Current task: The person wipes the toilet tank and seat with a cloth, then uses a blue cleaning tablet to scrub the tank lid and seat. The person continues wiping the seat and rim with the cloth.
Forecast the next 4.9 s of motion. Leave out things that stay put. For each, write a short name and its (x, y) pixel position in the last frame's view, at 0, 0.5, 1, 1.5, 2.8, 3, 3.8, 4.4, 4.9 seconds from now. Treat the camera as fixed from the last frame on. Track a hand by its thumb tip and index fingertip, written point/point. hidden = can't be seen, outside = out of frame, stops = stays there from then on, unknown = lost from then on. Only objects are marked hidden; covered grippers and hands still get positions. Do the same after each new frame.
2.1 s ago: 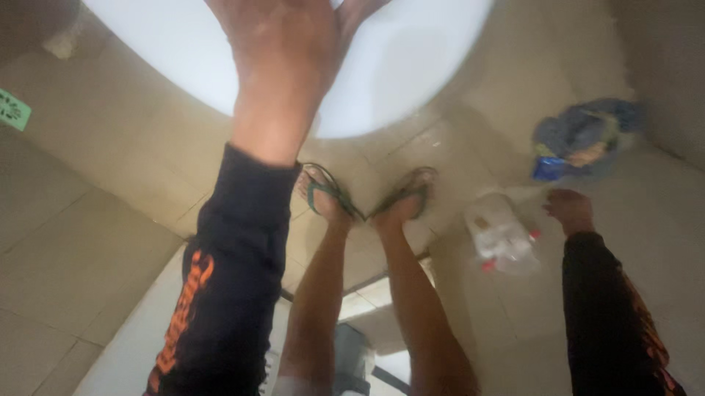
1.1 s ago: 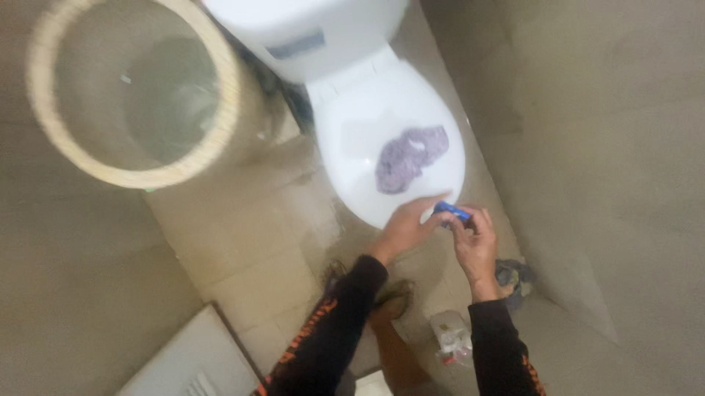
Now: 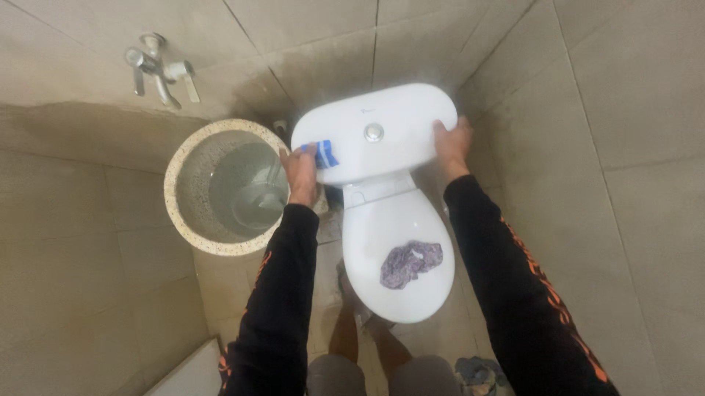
blue cleaning tablet packet: (321, 154) (325, 161) (323, 159) (318, 142) (312, 146) (310, 146) (315, 143) (351, 146) (345, 140)
purple cloth: (409, 264) (409, 264) (409, 264) (409, 264) (409, 264) (409, 264) (409, 264) (424, 240) (463, 129)
white toilet tank lid: (373, 133) (378, 140) (379, 138) (373, 121) (370, 117) (370, 117) (379, 111) stops
left hand: (314, 148)/(302, 144) (319, 151)/(325, 150) (315, 146)/(317, 145) (310, 131)/(315, 131) (307, 132)/(309, 129) (303, 132)/(307, 130) (311, 128)/(315, 131) (353, 135)/(352, 139) (352, 126)/(345, 125)
right hand: (437, 123)/(462, 117) (443, 126)/(447, 123) (445, 123)/(448, 120) (439, 104)/(440, 102) (436, 99)/(444, 97) (437, 98)/(448, 97) (483, 170)/(485, 175) (426, 247)/(435, 242) (468, 138)/(469, 120)

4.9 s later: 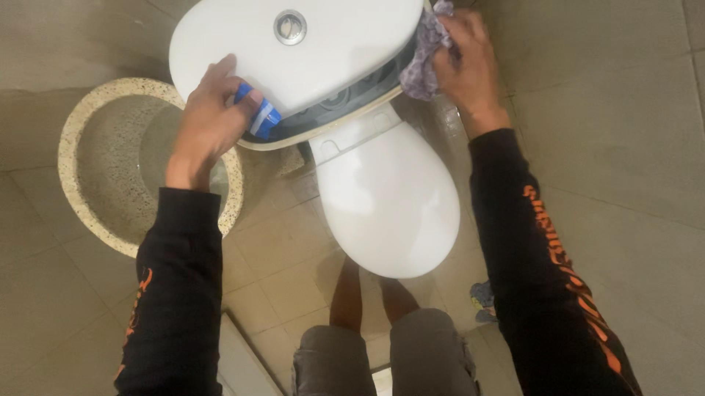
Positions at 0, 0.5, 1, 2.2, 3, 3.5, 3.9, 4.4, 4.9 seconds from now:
blue cleaning tablet packet: (259, 112) (259, 115) (256, 119) (273, 117) (275, 117) (263, 123) (254, 124) (256, 129) (269, 127)
purple cloth: (424, 55) (350, 138) (386, 124) (415, 108) (470, 15) (336, 133) (280, 162) (266, 191) (338, 203)
left hand: (257, 91)/(253, 88) (256, 100)/(255, 111) (252, 104)/(247, 99) (265, 103)/(261, 103) (274, 105)/(269, 101) (259, 106)/(258, 103) (250, 107)/(244, 103) (237, 111)/(237, 90) (257, 109)/(252, 103)
right hand: (445, 52)/(443, 22) (346, 140)/(352, 116) (385, 125)/(390, 99) (424, 107)/(423, 83) (473, 1)/outside (331, 144)/(333, 123) (290, 175)/(281, 155) (219, 186)/(220, 152) (338, 207)/(343, 184)

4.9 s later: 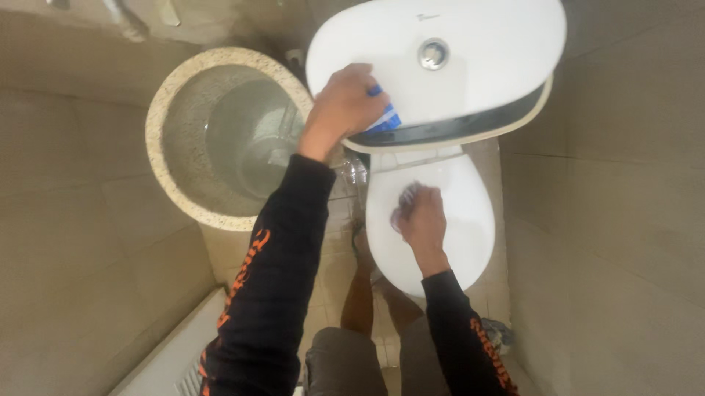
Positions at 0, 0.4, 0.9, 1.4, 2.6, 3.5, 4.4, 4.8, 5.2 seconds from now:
blue cleaning tablet packet: (382, 114) (386, 111) (442, 164) (479, 179) (498, 135) (476, 143) (510, 106) (514, 101) (500, 107)
purple cloth: (407, 206) (429, 232) (439, 240) stops
left hand: (382, 94)/(373, 87) (386, 96)/(379, 80) (457, 157)/(456, 138) (475, 162)/(495, 159) (503, 111)/(516, 110) (455, 124)/(452, 122) (500, 117)/(506, 95) (495, 101)/(504, 94) (488, 100)/(501, 92)
right hand: (401, 210)/(413, 189) (432, 217)/(439, 212) (464, 156)/(465, 144) (493, 162)/(485, 166) (519, 119)/(519, 129) (546, 125)/(550, 126) (522, 101)/(520, 93) (521, 104)/(517, 96) (515, 102)/(512, 89)

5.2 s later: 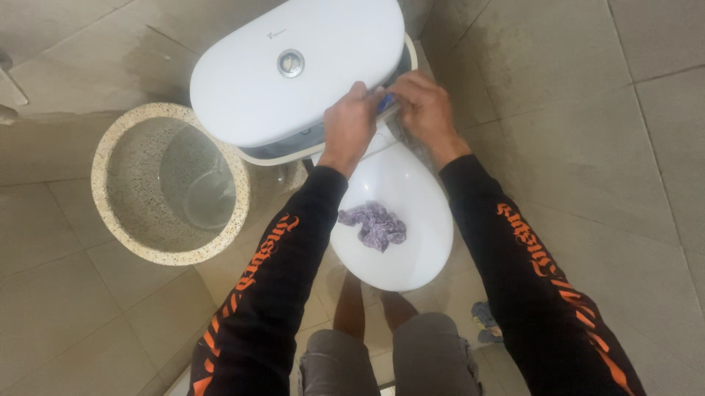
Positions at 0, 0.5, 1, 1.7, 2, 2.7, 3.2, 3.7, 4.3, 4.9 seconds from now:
blue cleaning tablet packet: (386, 102) (381, 103) (387, 107) (388, 115) (390, 117) (386, 118) (390, 116) (388, 112) (390, 106) (389, 96)
left hand: (373, 99)/(382, 90) (363, 107)/(364, 91) (369, 111)/(368, 112) (377, 111)/(378, 117) (380, 118)/(377, 117) (379, 119)/(373, 118) (379, 115)/(380, 112) (391, 123)/(386, 102) (384, 122)/(376, 102) (375, 101)/(370, 92)
right hand: (397, 95)/(388, 86) (407, 102)/(392, 91) (398, 96)/(390, 95) (390, 108)/(392, 103) (393, 110)/(401, 116) (390, 111)/(400, 116) (398, 110)/(400, 111) (405, 110)/(406, 100) (409, 117)/(407, 88) (396, 92)/(404, 89)

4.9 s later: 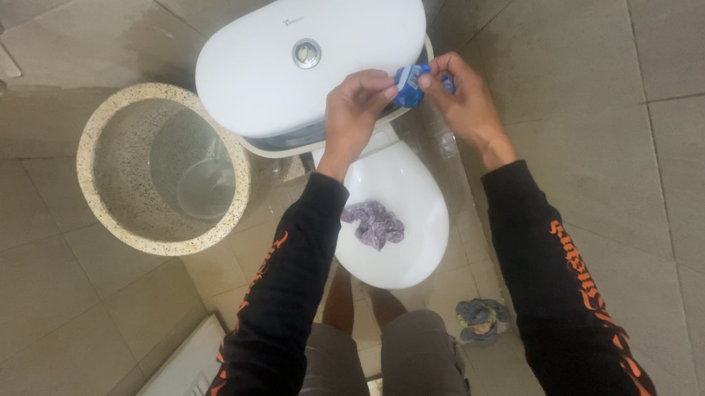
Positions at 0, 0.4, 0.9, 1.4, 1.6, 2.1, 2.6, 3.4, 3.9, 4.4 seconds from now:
blue cleaning tablet packet: (410, 85) (401, 81) (414, 71) (418, 75) (421, 80) (422, 85) (417, 69) (412, 100) (409, 100) (406, 92)
left hand: (395, 90)/(390, 79) (394, 75)/(394, 70) (409, 58)/(410, 40) (404, 88)/(417, 58) (407, 89)/(422, 59) (405, 92)/(422, 67) (404, 73)/(415, 54) (396, 103)/(406, 89) (397, 118)/(400, 101) (398, 109)/(397, 88)
right hand: (418, 81)/(426, 78) (412, 85)/(407, 60) (416, 78)/(423, 73) (424, 75)/(432, 84) (426, 77)/(434, 87) (430, 78)/(431, 89) (418, 85)/(423, 76) (441, 114)/(436, 105) (429, 102)/(422, 87) (423, 99)/(421, 88)

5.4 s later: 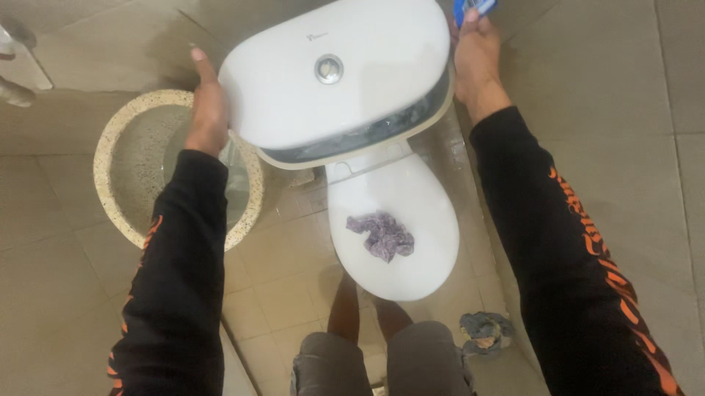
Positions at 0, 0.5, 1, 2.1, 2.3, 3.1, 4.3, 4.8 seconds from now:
blue cleaning tablet packet: (473, 9) (462, 6) (470, 6) (494, 57) (495, 54) (499, 367) (371, 342) hidden
purple cloth: (382, 235) (382, 235) (382, 235) (382, 235) (382, 235) (391, 223) (463, 100) (472, 90)
white toilet tank lid: (328, 70) (333, 72) (333, 77) (345, 97) (342, 93) (396, 77) stops
left hand: (196, 53)/(213, 73) (210, 49)/(232, 64) (206, 57)/(232, 73) (233, 69)/(224, 90) (218, 79)/(230, 88) (395, 220)/(390, 197) (296, 65)/(282, 56) (299, 77)/(283, 61)
right hand: (471, 9)/(454, 4) (470, 14)/(454, 9) (487, 4)/outside (485, 46)/(483, 43) (481, 45)/(466, 40) (482, 353)/(483, 356) (506, 101)/(511, 89) (491, 75)/(511, 70)

